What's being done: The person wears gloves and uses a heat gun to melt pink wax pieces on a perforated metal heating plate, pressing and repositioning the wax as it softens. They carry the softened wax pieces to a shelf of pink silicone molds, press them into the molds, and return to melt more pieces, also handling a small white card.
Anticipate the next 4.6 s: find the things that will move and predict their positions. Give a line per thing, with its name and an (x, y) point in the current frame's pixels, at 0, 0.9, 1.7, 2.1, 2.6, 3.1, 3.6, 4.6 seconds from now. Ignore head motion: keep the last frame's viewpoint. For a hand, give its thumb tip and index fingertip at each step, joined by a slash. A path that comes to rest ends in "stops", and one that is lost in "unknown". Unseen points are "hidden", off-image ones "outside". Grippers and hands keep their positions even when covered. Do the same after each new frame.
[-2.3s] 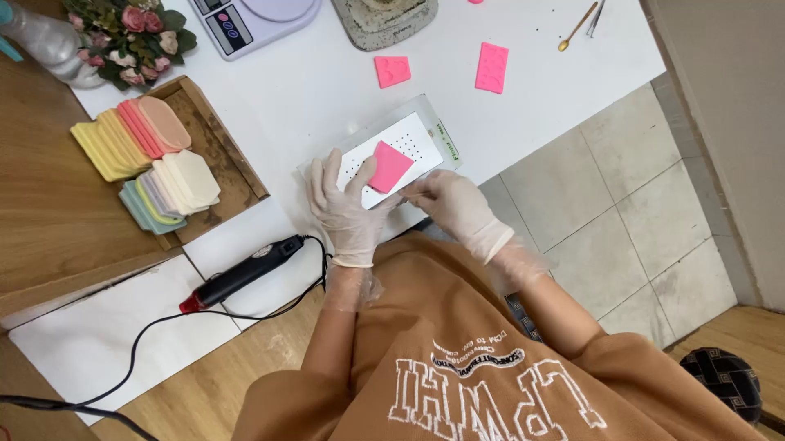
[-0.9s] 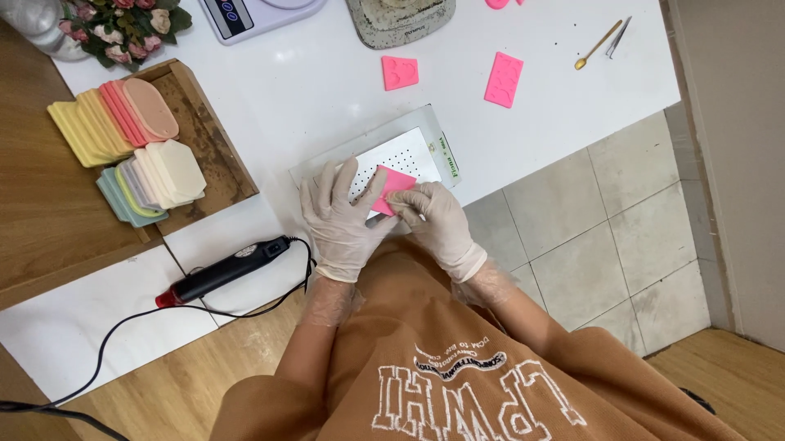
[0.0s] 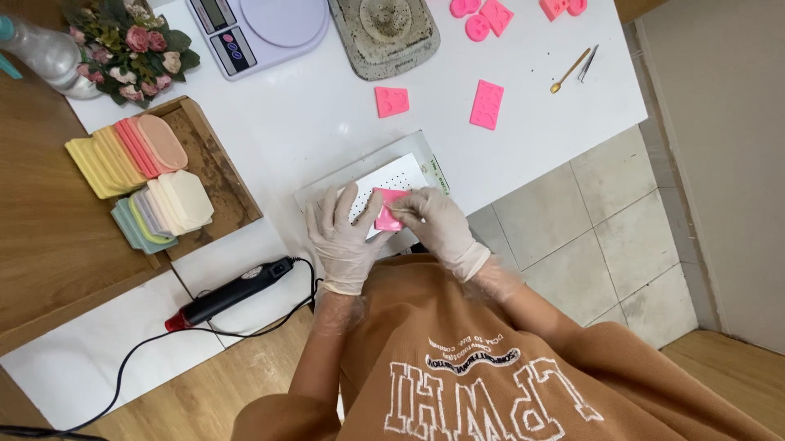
pink silicone mold with round cavities: (389, 208) (399, 214) (355, 216) (379, 243) (476, 218) (524, 255) (402, 211) (376, 234)
small crumpled white tissue: (395, 209) (421, 193) (465, 152) (487, 140) (541, 130) (530, 226) hidden hidden
left hand: (392, 230)/(377, 196) (400, 233)/(387, 204) (362, 235)/(360, 221) (382, 271)/(403, 244) (493, 229)/(478, 212) (553, 266)/(519, 250) (400, 348)/(385, 367) (331, 342)/(333, 349)
right hand: (398, 217)/(396, 206) (420, 198)/(417, 188) (456, 159)/(454, 156) (474, 152)/(472, 149) (529, 139)/(514, 144) (537, 256)/(516, 240) (414, 197)/(430, 209) (411, 196)/(394, 211)

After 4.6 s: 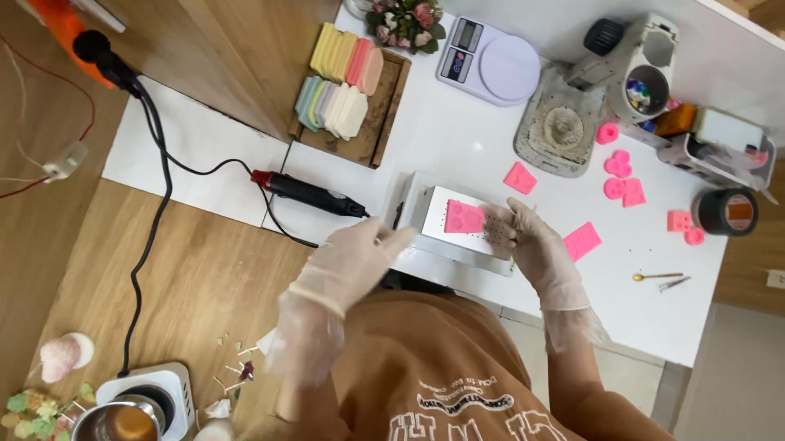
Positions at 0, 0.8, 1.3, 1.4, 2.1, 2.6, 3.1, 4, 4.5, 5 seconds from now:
black heat gun with red nozzle: (309, 194) (302, 215) (364, 243) (371, 242) (414, 259) (412, 254) (410, 256) stops
small crumpled white tissue: hidden (501, 220) (501, 213) (502, 207) (497, 197) (486, 200) (485, 204) hidden hidden hidden
left hand: (413, 232)/(389, 253) (324, 213)/(307, 215) (393, 290)/(363, 231) (400, 294)/(373, 227) (413, 305)/(403, 249) (412, 293)/(400, 248) (411, 292)/(397, 251) (412, 293)/(406, 255) stops
right hand: (517, 204)/(489, 211) (507, 210)/(500, 219) (499, 206)/(492, 204) (500, 203)/(492, 201) (491, 202)/(486, 198) (479, 202)/(474, 200) (476, 205)/(473, 205) (469, 237)/(463, 228) stops

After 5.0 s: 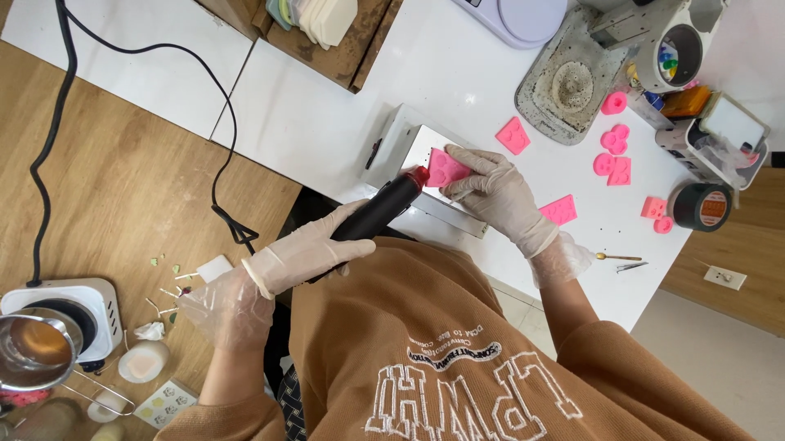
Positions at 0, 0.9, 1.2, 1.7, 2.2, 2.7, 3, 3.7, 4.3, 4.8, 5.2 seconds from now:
right hand: (448, 199)/(445, 188) (432, 204)/(432, 193) (463, 206)/(464, 202) (439, 202)/(438, 193) (458, 196)/(452, 190) (457, 207)/(456, 203) (456, 211)/(454, 203) (449, 203)/(450, 200) (463, 209)/(461, 205) (460, 207)/(458, 203) (437, 197)/(443, 183)

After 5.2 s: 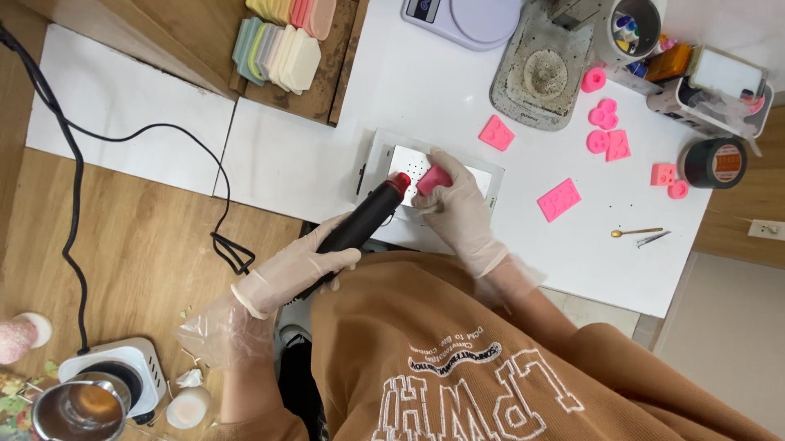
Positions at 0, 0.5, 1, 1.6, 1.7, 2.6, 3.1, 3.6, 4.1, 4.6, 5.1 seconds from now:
pink silicone mold with round cavities: (433, 183) (443, 179) (442, 183) (444, 182) (445, 182) (442, 183) (443, 180) (448, 182) (448, 185) (454, 186) (457, 185)
black heat gun with red nozzle: (361, 223) (377, 233) (377, 222) (328, 201) (316, 204) (250, 185) (246, 171) (250, 186) stops
left hand: (356, 259)/(362, 221) (370, 265)/(374, 230) (374, 252)/(378, 227) (330, 259)/(340, 195) (315, 256)/(325, 192) (282, 204)/(254, 184) (272, 206)/(234, 178) (438, 192)/(413, 196) (421, 190)/(411, 198) (431, 192)/(410, 201) (332, 285)/(304, 251)
right hand: (422, 197)/(425, 183) (453, 213)/(442, 168) (468, 207)/(469, 210) (466, 207)/(461, 208) (463, 204)/(460, 205) (456, 210)/(454, 204) (469, 212)/(467, 211) (455, 212)/(464, 210) (461, 218)/(460, 212) stops

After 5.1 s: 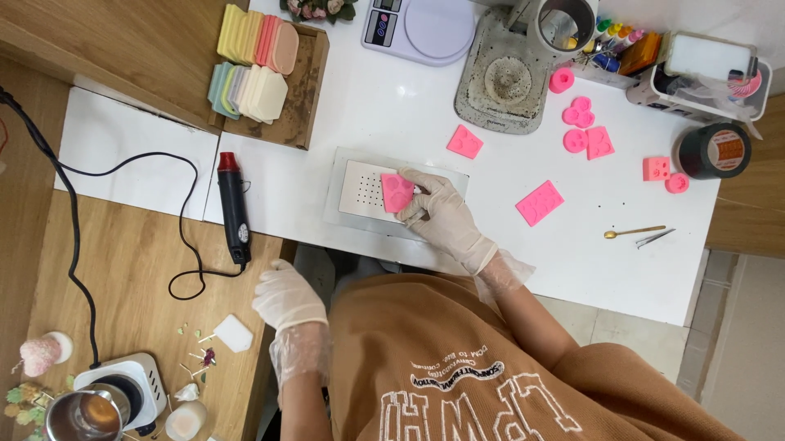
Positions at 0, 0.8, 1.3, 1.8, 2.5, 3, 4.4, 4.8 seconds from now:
pink silicone mold with round cavities: (396, 192) (404, 204) (402, 152) (402, 116) (369, 127) (378, 141) (313, 128) (321, 124)
small crumpled white tissue: hidden (463, 179) (410, 150) (380, 141) (446, 122) (432, 111) (376, 163) (359, 138)
left hand: (297, 297)/(271, 266) (413, 219)/(411, 203) (407, 164)/(414, 133) (385, 143)/(394, 104) (378, 134)/(365, 108) (391, 153)/(389, 124) (292, 111)/(305, 91) (308, 117)/(314, 94)
right hand: (407, 222)/(403, 218) (459, 189)/(454, 185) (407, 161)/(402, 127) (393, 159)/(378, 121) (444, 132)/(447, 110) (432, 118)/(433, 84) (377, 171)/(364, 154) (373, 151)/(346, 124)

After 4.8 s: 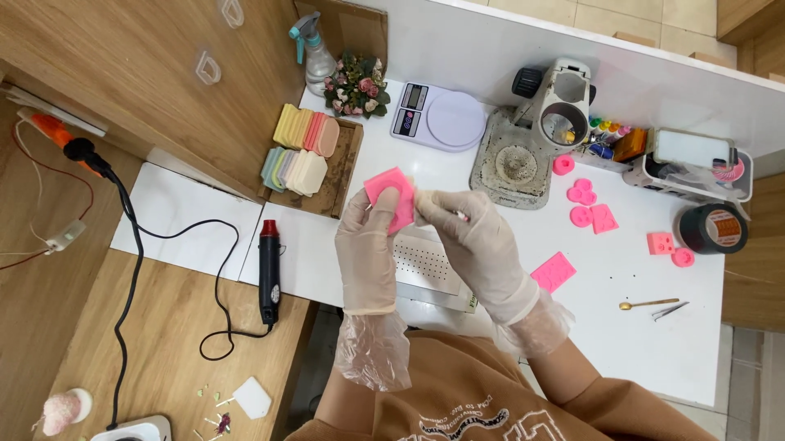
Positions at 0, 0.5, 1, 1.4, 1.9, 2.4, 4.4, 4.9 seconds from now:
pink silicone mold with round cavities: (390, 200) (385, 191) (371, 218) (332, 241) (326, 245) (379, 282) hidden hidden
small crumpled white tissue: (422, 209) (424, 200) (406, 252) (365, 251) (399, 228) (505, 268) hidden hidden
left hand: (384, 194)/(386, 178) (370, 190)/(384, 167) (352, 220)/(369, 196) (313, 245)/(329, 216) (309, 247)/(325, 222) (367, 284)/(371, 262) unknown
right hand: (431, 220)/(414, 199) (429, 200)/(425, 182) (415, 241)/(404, 232) (366, 263)/(360, 236) (399, 221)/(384, 215) (516, 274)/(497, 252) (430, 320)/(426, 317) (412, 301)/(406, 291)

